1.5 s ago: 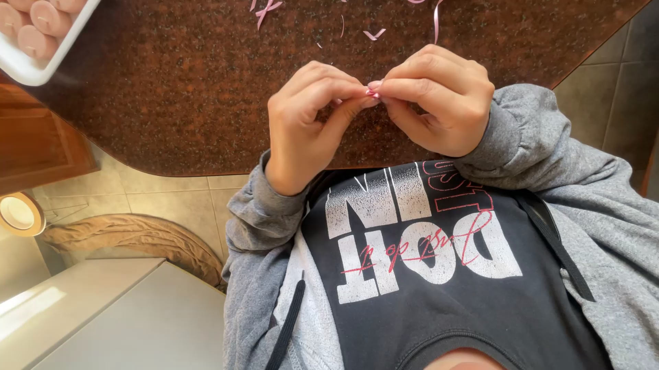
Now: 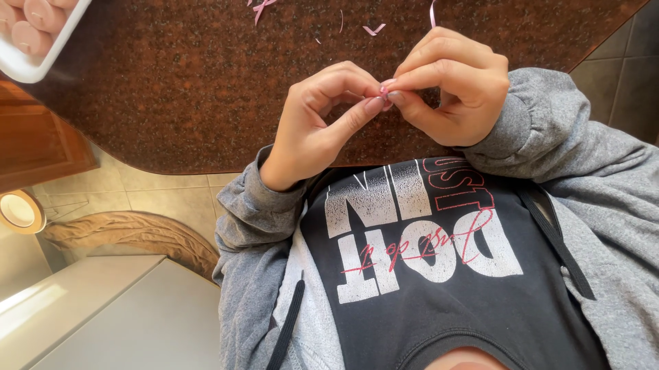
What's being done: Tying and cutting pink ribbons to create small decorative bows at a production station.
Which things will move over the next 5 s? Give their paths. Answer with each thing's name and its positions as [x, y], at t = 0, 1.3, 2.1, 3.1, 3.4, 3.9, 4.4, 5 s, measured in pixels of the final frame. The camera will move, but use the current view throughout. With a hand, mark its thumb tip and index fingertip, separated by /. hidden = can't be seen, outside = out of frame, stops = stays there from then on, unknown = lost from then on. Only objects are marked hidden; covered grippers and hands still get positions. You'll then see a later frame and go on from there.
left hand: [381, 102]/[382, 104] [378, 116]/[375, 116] [380, 113]/[371, 111] [375, 116]/[384, 110] [381, 110]/[383, 101] [384, 108]/[380, 102] [381, 102]/[379, 99] [378, 100]/[376, 98]
right hand: [389, 87]/[388, 87] [404, 100]/[393, 79] [400, 114]/[377, 111] [407, 105]/[390, 103] [408, 103]/[388, 100] [404, 104]/[386, 99] [402, 104]/[387, 95] [386, 101]/[380, 91]

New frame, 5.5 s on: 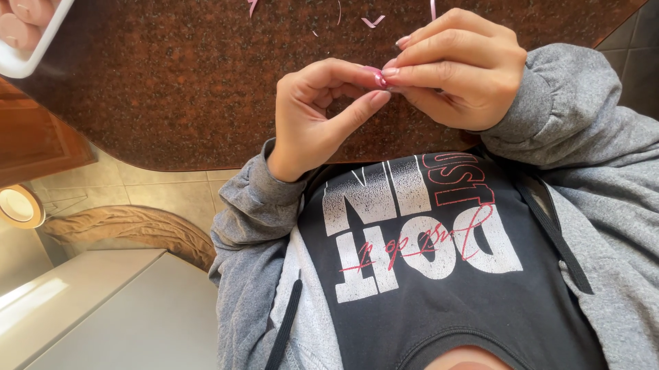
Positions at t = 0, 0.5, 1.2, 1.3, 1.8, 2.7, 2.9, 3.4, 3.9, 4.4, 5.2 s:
long thin pink ribbon: [381, 79] [380, 76] [383, 86] [381, 86] [386, 89] [417, 94] [389, 80] [393, 98] [394, 86] [402, 104] [393, 96]
left hand: [384, 98]/[380, 81] [372, 88]/[373, 76] [375, 92]/[379, 87] [375, 93]/[376, 88] [368, 91]/[364, 86] [371, 92]/[384, 77] [367, 94]/[385, 75] [389, 102]/[392, 97] [356, 67]/[371, 63] [393, 123]/[397, 114] [387, 104]/[385, 103]
right hand: [392, 83]/[388, 75] [390, 80]/[383, 73] [386, 85]/[382, 81] [385, 87]/[381, 79] [391, 89]/[398, 71] [410, 51]/[380, 46] [390, 75]/[391, 77] [398, 98]/[407, 98] [405, 95]/[404, 96] [413, 105]/[424, 110] [411, 105]/[404, 109]

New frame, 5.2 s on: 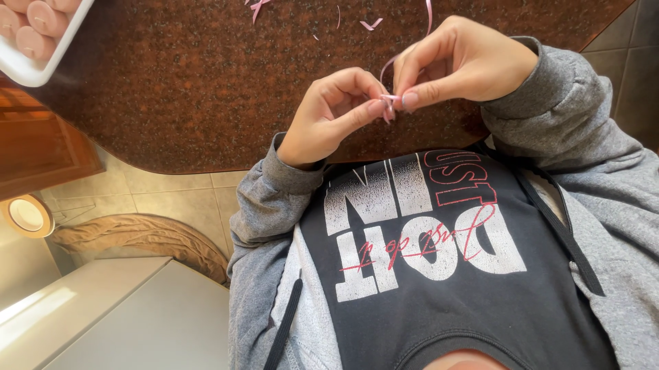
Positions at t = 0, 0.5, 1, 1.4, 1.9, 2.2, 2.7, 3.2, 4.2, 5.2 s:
long thin pink ribbon: [389, 99] [390, 97] [388, 100] [388, 101] [384, 96] [379, 86] [379, 83] [378, 84] [380, 82] [384, 81]
left hand: [383, 106]/[381, 105] [391, 105]/[396, 67] [390, 107]/[389, 98] [368, 102]/[363, 105] [379, 104]/[377, 102] [377, 95]/[375, 95] [376, 99]/[366, 72] [373, 94]/[367, 67] [377, 96]/[373, 74] [374, 89]/[378, 86]
right hand: [407, 107]/[401, 111] [400, 105]/[402, 74] [393, 108]/[396, 84] [405, 105]/[399, 104] [394, 103]/[391, 96] [381, 93]/[376, 83] [388, 70]/[390, 73] [386, 71]/[389, 74] [383, 75]/[384, 78] [390, 71]/[396, 74]

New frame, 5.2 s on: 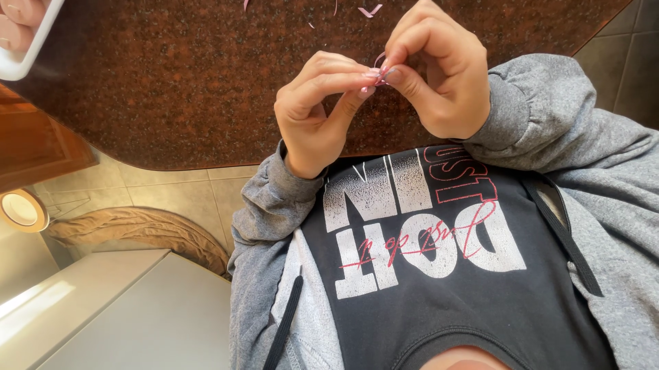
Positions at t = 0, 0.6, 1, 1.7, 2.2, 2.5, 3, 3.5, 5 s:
long thin pink ribbon: [381, 76] [371, 78] [370, 84] [365, 80] [366, 83] [376, 87] [372, 84] [370, 89] [378, 84]
left hand: [371, 84]/[374, 82] [360, 83]/[369, 80] [362, 86]/[369, 91] [360, 74]/[359, 85] [363, 80]/[358, 94] [373, 92]/[370, 97] [370, 110]/[374, 100] [369, 99]/[360, 101] [374, 91]/[372, 88]
right hand: [387, 66]/[393, 69] [378, 70]/[378, 70] [368, 79]/[370, 78] [376, 75]/[365, 68] [374, 83]/[368, 78] [378, 80]/[375, 85] [387, 89]/[373, 91] [374, 99]/[373, 91] [376, 75]/[390, 84]

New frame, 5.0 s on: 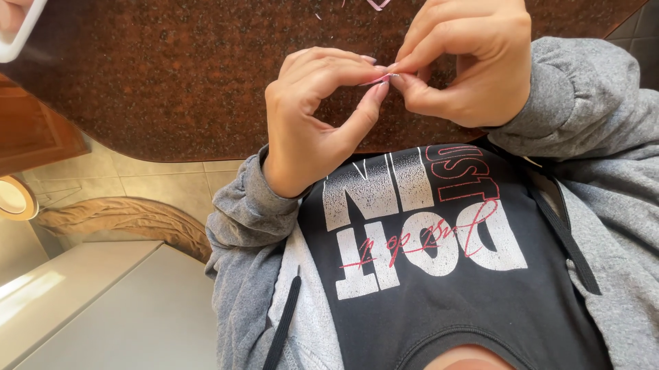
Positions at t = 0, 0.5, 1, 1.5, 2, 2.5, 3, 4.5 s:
long thin pink ribbon: [388, 76] [385, 77] [388, 77] [389, 74] [384, 74] [388, 71] [385, 73] [381, 55]
left hand: [384, 83]/[382, 80] [381, 79]/[375, 90] [380, 81]/[375, 89] [383, 76]/[386, 70] [379, 71]/[379, 73] [377, 70]/[387, 67] [373, 64]/[379, 64] [360, 55]/[361, 51]
right hand: [385, 66]/[401, 76] [383, 68]/[390, 76] [382, 65]/[399, 76] [385, 68]/[405, 68] [376, 66]/[398, 70] [383, 54]/[397, 61] [381, 59]/[391, 69] [389, 53]/[389, 65]

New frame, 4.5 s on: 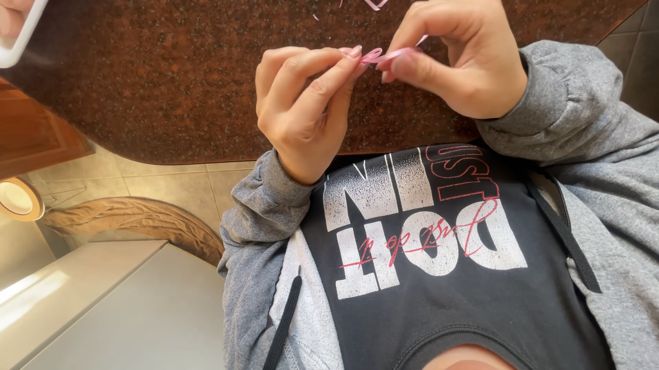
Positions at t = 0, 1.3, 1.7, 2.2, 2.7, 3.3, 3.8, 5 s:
long thin pink ribbon: [378, 58] [373, 57] [382, 56] [389, 59] [387, 69] [382, 77] [391, 107] [390, 59]
left hand: [358, 58]/[358, 54] [366, 71]/[371, 65] [373, 72]/[377, 69] [363, 69]/[359, 46] [367, 83]/[374, 80] [366, 80]/[369, 72] [388, 102]/[373, 106] [382, 75]/[385, 72]
right hand: [386, 56]/[387, 67] [380, 51]/[384, 48] [376, 64]/[384, 59] [382, 63]/[390, 60] [382, 64]/[385, 61] [379, 73]/[378, 71] [380, 113]/[390, 108] [394, 57]/[398, 63]

